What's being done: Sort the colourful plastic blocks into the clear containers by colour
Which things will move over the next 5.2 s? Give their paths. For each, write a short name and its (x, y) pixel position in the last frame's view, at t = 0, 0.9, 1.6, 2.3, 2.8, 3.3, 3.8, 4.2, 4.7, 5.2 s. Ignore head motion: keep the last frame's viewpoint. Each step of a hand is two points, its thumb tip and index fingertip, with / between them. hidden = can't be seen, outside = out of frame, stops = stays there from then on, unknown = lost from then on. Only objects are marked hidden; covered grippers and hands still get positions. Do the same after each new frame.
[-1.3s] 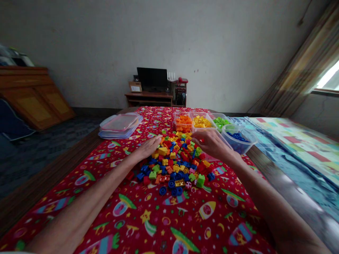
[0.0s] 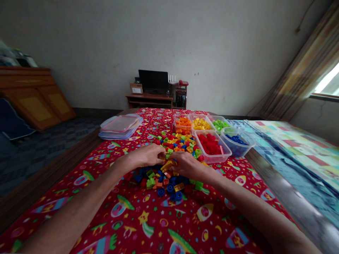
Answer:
small bunch of yellow blocks: (167, 166) (171, 151) (186, 145) (205, 131) (208, 119) hidden hidden hidden hidden hidden
left hand: (162, 161)/(161, 161) (174, 156)/(177, 153) (173, 156)/(174, 156) (183, 170)/(185, 167) (181, 173)/(183, 170) (178, 165)/(179, 164) (165, 150)/(168, 150) (158, 150)/(165, 146) (157, 147)/(162, 137) (167, 144)/(170, 135)
right hand: (171, 168)/(168, 162) (172, 160)/(168, 155) (182, 147)/(185, 149) (200, 123)/(200, 134) (205, 113)/(205, 118) (198, 128)/(195, 131) unknown

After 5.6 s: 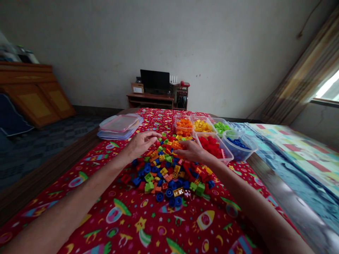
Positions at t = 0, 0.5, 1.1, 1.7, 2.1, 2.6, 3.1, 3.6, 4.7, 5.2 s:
small bunch of orange blocks: (176, 145) (184, 120) hidden hidden hidden hidden hidden hidden hidden hidden
handful of yellow blocks: hidden hidden hidden hidden hidden hidden hidden (177, 153) (184, 139) (174, 154)
left hand: (159, 139)/(161, 138) (152, 148)/(154, 145) (154, 144)/(154, 140) (152, 143)/(155, 141) (151, 144)/(154, 143) (152, 145)/(156, 144) (152, 145)/(156, 145) (152, 146)/(156, 144) (173, 161)/(174, 157) (172, 150)/(173, 140)

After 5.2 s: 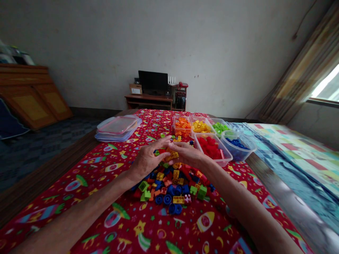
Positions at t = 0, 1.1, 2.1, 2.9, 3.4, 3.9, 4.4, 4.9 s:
handful of red blocks: hidden hidden (168, 154) (168, 154) (169, 154) (169, 155) (171, 150) (175, 148)
left hand: (171, 151)/(172, 141) (148, 143)/(149, 138) (164, 157)/(168, 152) (156, 156)/(164, 155) (160, 156)/(163, 154) (165, 156)/(166, 157) (170, 154)/(172, 151) (174, 154)/(175, 144)
right hand: (167, 145)/(164, 149) (186, 124)/(185, 122) (183, 157)/(179, 156) (184, 160)/(182, 160) (184, 159)/(181, 157) (178, 157)/(174, 160) (179, 155)/(176, 153) (170, 156)/(168, 147)

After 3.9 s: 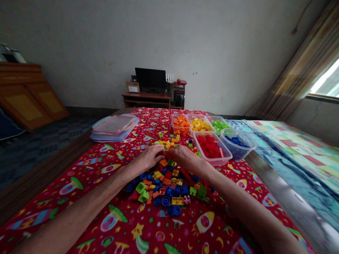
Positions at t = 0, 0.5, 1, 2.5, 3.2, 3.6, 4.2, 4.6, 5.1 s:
handful of red blocks: (167, 155) (169, 149) (173, 148) (178, 150) (208, 146) hidden hidden hidden hidden
small bunch of red blocks: hidden hidden hidden hidden hidden hidden (178, 170) (180, 154) (177, 151)
left hand: (162, 156)/(164, 157) (168, 154)/(170, 150) (172, 154)/(173, 144) (171, 149)/(166, 135) (155, 139)/(156, 138) (156, 146)/(160, 146) (160, 152)/(167, 148) (161, 158)/(169, 152) (162, 163)/(165, 161)
right hand: (176, 156)/(172, 160) (177, 154)/(174, 152) (168, 156)/(166, 146) (174, 156)/(168, 147) (208, 136)/(206, 132) (181, 167)/(177, 167) (179, 169)/(174, 172) (181, 159)/(175, 158) (178, 155)/(174, 150)

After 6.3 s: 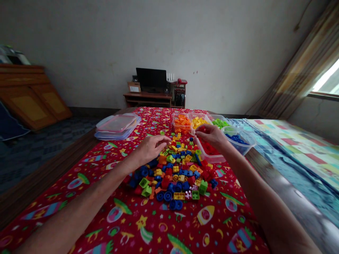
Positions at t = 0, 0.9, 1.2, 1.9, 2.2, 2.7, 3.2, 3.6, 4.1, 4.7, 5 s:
pile of mixed colourful plastic blocks: (173, 171) (173, 171) (173, 171) (173, 171) (173, 171) (173, 171) (166, 163) (172, 157) (169, 154) (174, 149) (167, 151)
left hand: (167, 145)/(171, 142) (162, 153)/(165, 153) (157, 143)/(159, 144) (156, 147)/(158, 141) (155, 146)/(158, 141) (129, 184)/(133, 155) (170, 186)/(168, 154) (176, 154)/(174, 137) (184, 204)/(194, 204) (170, 155)/(175, 149) (157, 209)/(174, 196)
right hand: (195, 134)/(195, 136) (172, 161)/(170, 163) (172, 161)/(169, 162) (183, 111)/(181, 112) (187, 128)/(184, 130) (209, 205)/(199, 183) (178, 190)/(171, 170) (195, 162)/(188, 150) (206, 188)/(199, 170) (191, 151)/(184, 141) (191, 150)/(186, 150)

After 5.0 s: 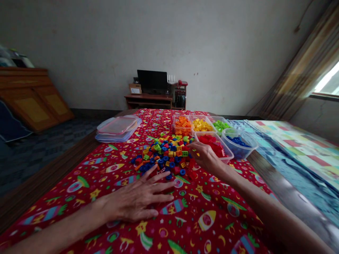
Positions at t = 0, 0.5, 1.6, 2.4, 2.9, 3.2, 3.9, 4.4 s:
pile of mixed colourful plastic blocks: (167, 156) (175, 157) (173, 162) stops
yellow plastic blocks: hidden hidden (174, 150) (174, 147) (175, 147) (198, 121) hidden hidden
left hand: (157, 214)/(175, 201) (174, 149)/(177, 140) (171, 152)/(170, 152) (174, 149)/(173, 148) (172, 143)/(170, 152) (169, 150)/(173, 147) (171, 155)/(171, 153) (170, 157)/(170, 155)
right hand: (192, 153)/(187, 153) (184, 137)/(179, 138) (178, 157)/(177, 158) (178, 151)/(176, 147) (175, 153)/(176, 150) (198, 123)/(197, 119) (183, 142)/(179, 144) (181, 150)/(179, 149)

